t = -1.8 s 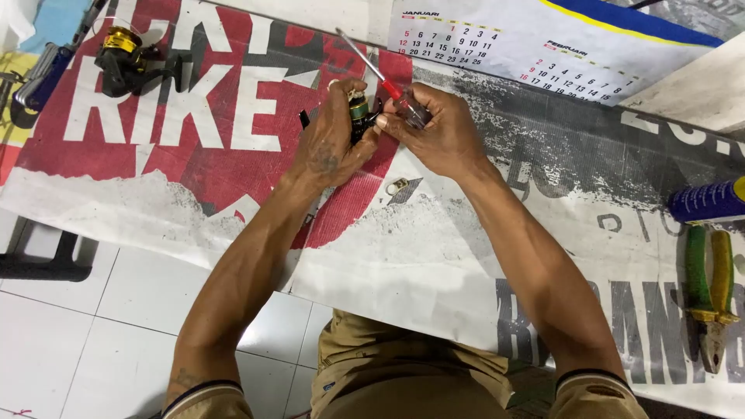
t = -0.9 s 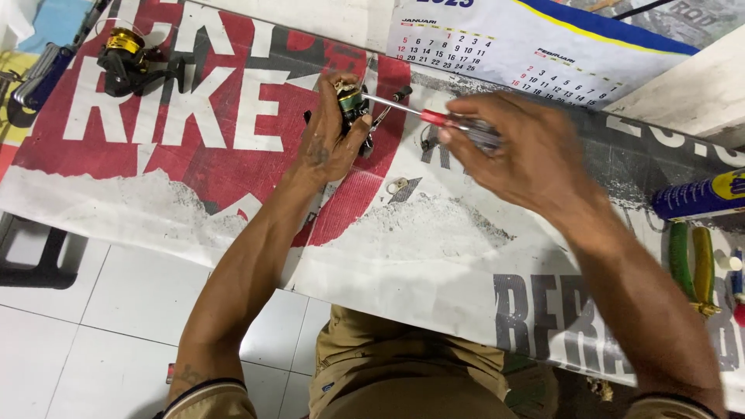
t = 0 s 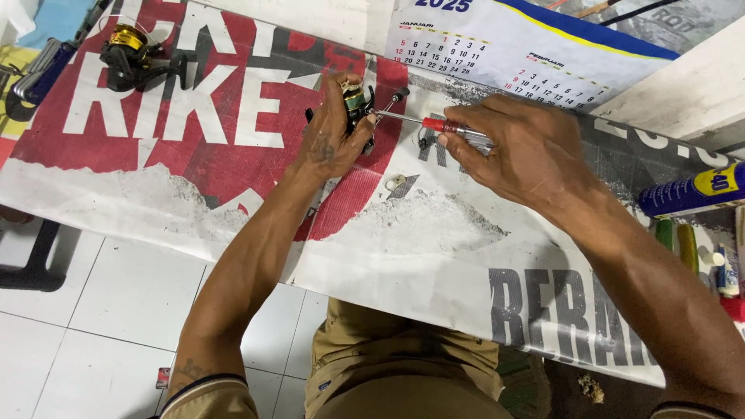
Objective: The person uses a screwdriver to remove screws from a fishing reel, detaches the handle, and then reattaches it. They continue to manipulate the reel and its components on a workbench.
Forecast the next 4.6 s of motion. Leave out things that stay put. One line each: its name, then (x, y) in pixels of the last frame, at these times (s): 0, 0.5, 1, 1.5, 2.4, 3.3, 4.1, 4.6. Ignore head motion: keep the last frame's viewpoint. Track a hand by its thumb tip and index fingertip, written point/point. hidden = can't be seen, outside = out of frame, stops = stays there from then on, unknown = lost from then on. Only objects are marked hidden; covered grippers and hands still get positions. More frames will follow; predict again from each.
left hand: (365, 114)/(341, 69) (370, 115)/(358, 84) (374, 120)/(358, 87) (371, 119)/(358, 86) (374, 119)/(362, 87) (381, 123)/(365, 81) stops
right hand: (449, 135)/(449, 108) (443, 135)/(445, 109) (437, 140)/(455, 126) (435, 131)/(460, 125) (445, 149)/(459, 118) (448, 140)/(465, 145) (457, 151)/(465, 130) (457, 155)/(467, 135)

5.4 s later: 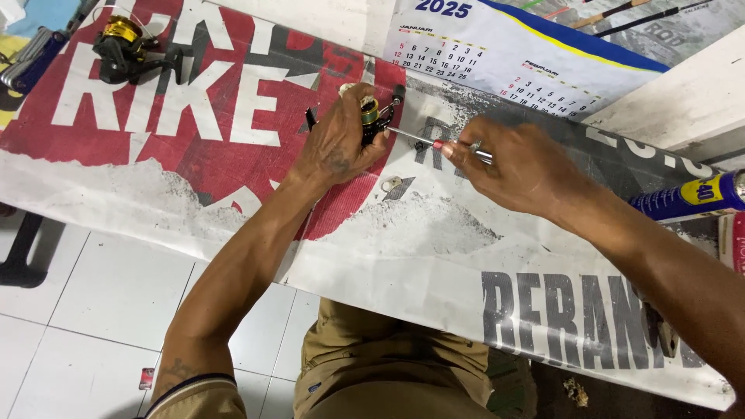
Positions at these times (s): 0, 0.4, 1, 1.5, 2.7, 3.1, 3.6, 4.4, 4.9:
right hand: (455, 153)/(463, 153) (457, 145)/(468, 153) (452, 152)/(457, 161) (463, 158)/(455, 154) (461, 157)/(443, 148) (459, 156)/(444, 139) (457, 166)/(441, 142) (461, 145)/(455, 149) (456, 170)/(451, 159)

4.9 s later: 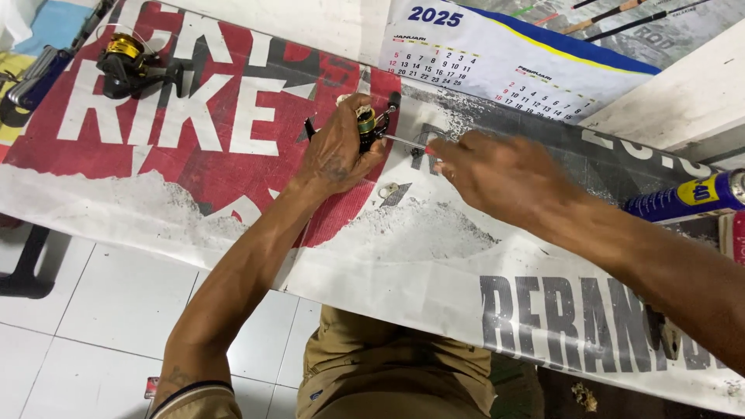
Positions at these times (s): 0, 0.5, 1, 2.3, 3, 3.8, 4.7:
red-handled screwdriver: (430, 150) (435, 148) (380, 126) (388, 131) (393, 118) (385, 97) (374, 99)
right hand: (451, 175)/(446, 164) (460, 170)/(458, 153) (402, 136)/(381, 113) (398, 137)/(399, 133) (395, 137)/(404, 142) (390, 127)/(384, 119) (378, 129)/(372, 123)

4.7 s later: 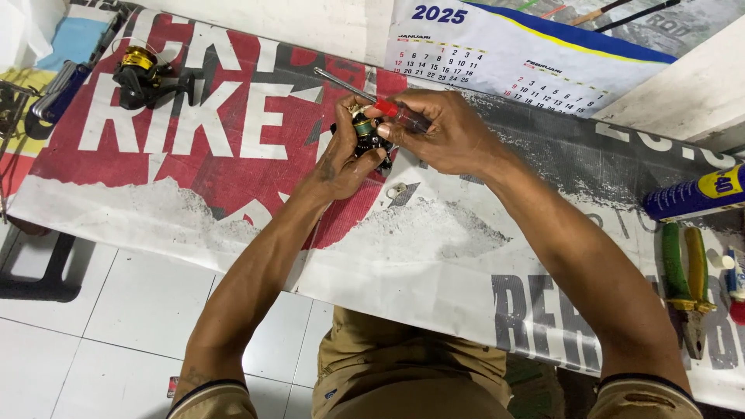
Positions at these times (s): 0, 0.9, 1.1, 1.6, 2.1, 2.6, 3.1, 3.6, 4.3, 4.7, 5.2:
red-handled screwdriver: (376, 102) (394, 110) (401, 118) (400, 129) (400, 118) (394, 94) (386, 109) (375, 109) (397, 127) (403, 123) (389, 100)
left hand: (386, 148)/(372, 97) (384, 151)/(374, 101) (382, 151)/(374, 102) (376, 146)/(363, 99) (377, 145)/(369, 100) (372, 140)/(365, 97) (379, 149)/(370, 103) (378, 146)/(365, 100) (372, 144)/(356, 99) (379, 148)/(368, 102) (378, 143)/(371, 102)
right hand: (380, 132)/(374, 127) (393, 140)/(396, 127) (394, 143)/(399, 131) (393, 145)/(395, 138) (390, 142)/(392, 131) (386, 122)/(383, 112) (381, 134)/(378, 122) (376, 131)/(369, 117) (381, 150)/(386, 138) (392, 148)/(395, 135) (384, 132)/(386, 120)

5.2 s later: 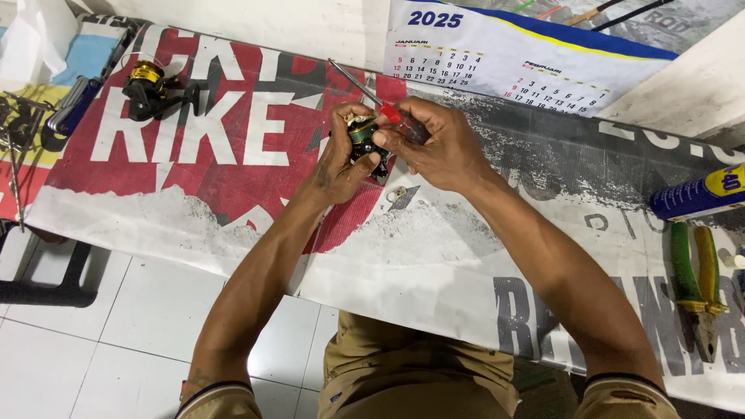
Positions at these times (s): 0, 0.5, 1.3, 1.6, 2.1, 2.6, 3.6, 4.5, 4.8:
red-handled screwdriver: (383, 106) (371, 105) (365, 115) (373, 115) (380, 119) (367, 100) (373, 106) (371, 104) (369, 95)
left hand: (375, 148)/(367, 108) (374, 158)/(368, 110) (365, 159)/(365, 107) (370, 160)/(365, 107) (375, 157)/(368, 105) (367, 155)/(370, 102) (360, 156)/(369, 109) (365, 161)/(365, 107) (358, 150)/(359, 100)
right hand: (379, 137)/(381, 125) (377, 139)/(372, 126) (372, 149)/(371, 131) (372, 146)/(376, 136) (384, 150)/(381, 141) (370, 137)/(362, 121) (372, 144)/(375, 124) (373, 144)/(372, 123) (364, 133)/(368, 113)

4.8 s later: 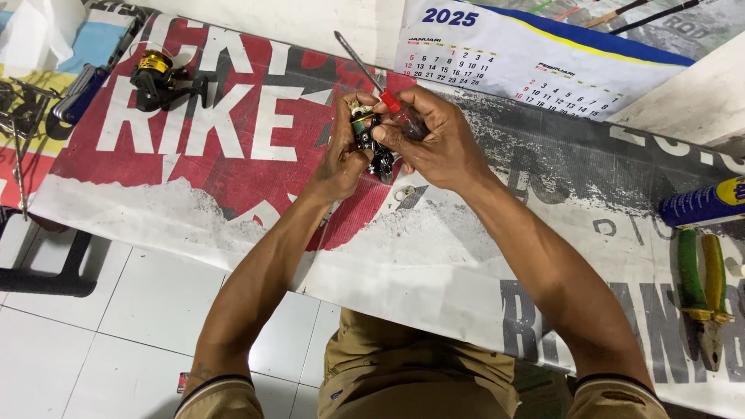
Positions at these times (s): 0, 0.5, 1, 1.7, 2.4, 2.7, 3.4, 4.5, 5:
black fishing reel with green line: (369, 139) (374, 143) (372, 142) (376, 140) (379, 144) (378, 146) (385, 156) (387, 177) (385, 176)
red-handled screwdriver: (384, 93) (384, 101) (386, 102) (392, 106) (420, 156) (425, 166) (448, 184) (433, 245) (438, 226)
left hand: (370, 148)/(372, 97) (372, 150)/(376, 104) (377, 153)/(377, 103) (385, 152)/(381, 105) (398, 162)/(391, 139) (397, 162)/(390, 142) (407, 168)/(408, 154) (390, 203)/(386, 182) (395, 197)/(386, 191)
right hand: (378, 132)/(382, 111) (375, 138)/(368, 123) (375, 133)/(370, 118) (388, 140)/(382, 125) (410, 166)/(411, 151) (411, 172)/(414, 157) (418, 180)/(421, 170) (404, 233)/(419, 216) (403, 226)/(415, 203)

